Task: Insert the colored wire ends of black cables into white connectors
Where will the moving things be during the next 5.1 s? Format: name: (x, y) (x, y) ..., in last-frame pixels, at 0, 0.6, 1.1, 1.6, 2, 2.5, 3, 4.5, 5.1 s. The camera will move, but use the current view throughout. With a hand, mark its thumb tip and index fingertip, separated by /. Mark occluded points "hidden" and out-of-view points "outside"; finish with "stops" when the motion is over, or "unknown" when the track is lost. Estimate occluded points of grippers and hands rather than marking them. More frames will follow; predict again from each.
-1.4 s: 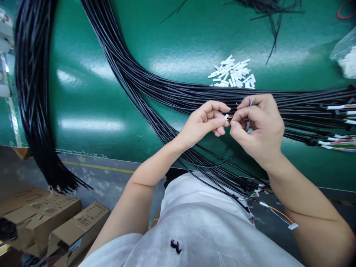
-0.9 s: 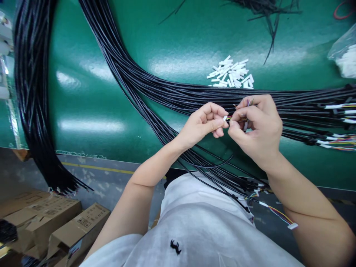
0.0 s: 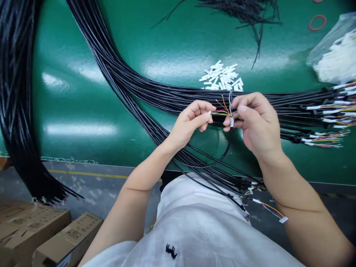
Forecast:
white connector: (210, 113) (211, 115) (214, 119) (213, 117) (214, 116) (219, 115) (215, 122) (214, 109) (217, 108)
black cable with colored wire ends: (221, 159) (221, 159) (222, 161) (222, 161) (219, 164) stops
left hand: (217, 111)/(213, 110) (219, 113)/(214, 111) (221, 116)/(217, 115) (220, 115)/(216, 114) (221, 114)/(217, 112) (226, 130)/(221, 110) (229, 133)/(220, 117) (224, 123)/(213, 122) (223, 116)/(214, 116)
right hand: (235, 103)/(239, 110) (234, 101)/(237, 111) (221, 118)/(224, 116) (232, 109)/(238, 111) (222, 119)/(229, 121) (219, 123)/(224, 123) (217, 124)/(225, 125) (217, 126)/(226, 123) (212, 129)/(216, 117)

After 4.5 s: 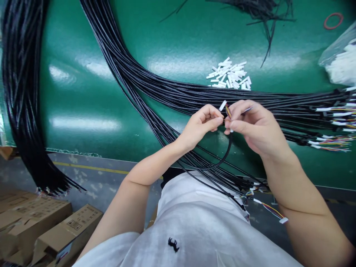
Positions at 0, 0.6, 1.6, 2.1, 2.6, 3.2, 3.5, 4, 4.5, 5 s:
white connector: (222, 106) (224, 106) (226, 111) (227, 114) (227, 118) (226, 117) (226, 118) (227, 119) (222, 117) (224, 116)
left hand: (232, 121)/(219, 120) (232, 114)/(220, 114) (228, 124)/(221, 124) (226, 114)/(229, 106) (230, 117)/(229, 114) (229, 118)/(228, 114) (230, 119)/(228, 115) (233, 126)/(227, 117) (230, 115)/(225, 115) (232, 120)/(226, 118)
right hand: (224, 124)/(234, 121) (218, 126)/(223, 115) (223, 122)/(223, 121) (228, 122)/(229, 123) (234, 121)/(235, 124) (234, 121)/(234, 123) (234, 121)/(234, 123) stops

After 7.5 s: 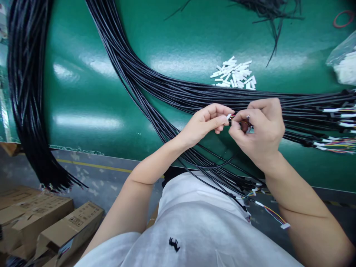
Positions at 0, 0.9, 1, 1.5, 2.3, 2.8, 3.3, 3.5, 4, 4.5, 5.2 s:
white connector: (229, 117) (226, 114) (220, 111) (219, 110) (227, 115) (229, 116) (228, 116) (228, 117) (228, 119) hidden hidden
left hand: (235, 116)/(232, 114) (233, 115)/(230, 111) (228, 111)/(228, 108) (223, 109)/(225, 107) (235, 118)/(228, 111) (235, 118)/(230, 112) (234, 117)/(230, 112) (234, 118)/(230, 114) (236, 122)/(229, 115) (232, 114)/(227, 114) (235, 121)/(225, 119)
right hand: (238, 118)/(235, 122) (233, 120)/(235, 118) (233, 118)/(237, 113) (237, 109)/(239, 112) (235, 120)/(234, 123) (237, 121)/(236, 124) (237, 120)/(236, 123) (237, 120)/(236, 123) (234, 121)/(232, 123) (231, 120)/(232, 124) (231, 122)/(231, 123)

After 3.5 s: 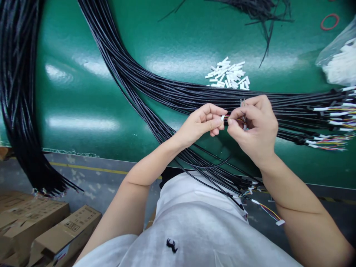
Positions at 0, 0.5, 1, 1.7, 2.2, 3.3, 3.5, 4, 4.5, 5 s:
left hand: (228, 118)/(224, 114) (230, 122)/(223, 115) (225, 114)/(222, 114) (228, 121)/(220, 119) (226, 116)/(222, 111) (228, 124)/(224, 113) (228, 128)/(224, 115) (228, 132)/(219, 116) (228, 134)/(218, 119) (229, 134)/(217, 119)
right hand: (231, 120)/(230, 123) (229, 121)/(227, 123) (225, 120)/(227, 123) (226, 122)/(225, 123) (229, 121)/(229, 123) (230, 121)/(228, 125) (231, 121)/(229, 125) (227, 122)/(225, 124) (226, 123)/(223, 126) (224, 124)/(222, 127)

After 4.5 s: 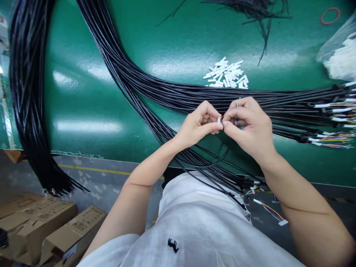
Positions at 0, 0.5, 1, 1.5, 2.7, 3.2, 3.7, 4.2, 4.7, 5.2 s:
white connector: (219, 120) (219, 120) (219, 116) (216, 110) (229, 97) (229, 111) (237, 108) (246, 106) (235, 92) (241, 105)
black cable with colored wire ends: (221, 159) (222, 160) (225, 159) (220, 161) (203, 160) (208, 159) (210, 160) (213, 159) (213, 158) (216, 164)
left hand: (226, 134)/(217, 118) (228, 133)/(216, 119) (227, 123)/(216, 113) (221, 113)/(215, 108) (230, 121)/(224, 112) (230, 119)/(219, 125) (223, 118)/(215, 123) (230, 123)/(217, 118) (224, 114)/(216, 115) (220, 108)/(226, 104)
right hand: (225, 122)/(222, 125) (223, 123)/(221, 127) (234, 107)/(238, 109) (229, 115)/(230, 116) (227, 115)/(225, 119) (219, 120)/(226, 115) (231, 111)/(235, 117) (222, 114)/(228, 111) (222, 116)/(221, 113) (215, 127)/(217, 133)

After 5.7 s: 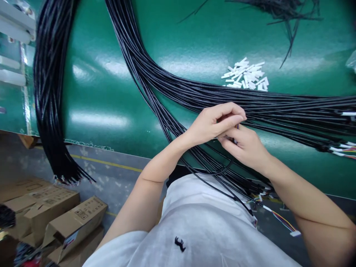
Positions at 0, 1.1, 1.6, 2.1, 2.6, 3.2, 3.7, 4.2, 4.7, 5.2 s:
white connector: (245, 117) (237, 115) (236, 116) (235, 116) (235, 118) (240, 105) (238, 109) (237, 114) (237, 115) (236, 118)
black cable with colored wire ends: (227, 168) (234, 164) stops
left hand: (245, 118)/(246, 119) (244, 118)/(241, 111) (241, 118)/(239, 113) (243, 116)/(238, 113) (244, 121)/(237, 115) (242, 119)/(236, 101) (242, 117)/(234, 108) (242, 115)/(241, 112) (243, 115)/(239, 113) (244, 118)/(237, 117)
right hand: (224, 137)/(221, 143) (242, 121)/(239, 123) (245, 122)/(240, 125) (244, 122)/(239, 127) (243, 122)/(237, 127) (245, 118)/(241, 120) (240, 121)/(235, 119) (238, 125)/(235, 127) (244, 122)/(240, 125) (244, 121)/(237, 125)

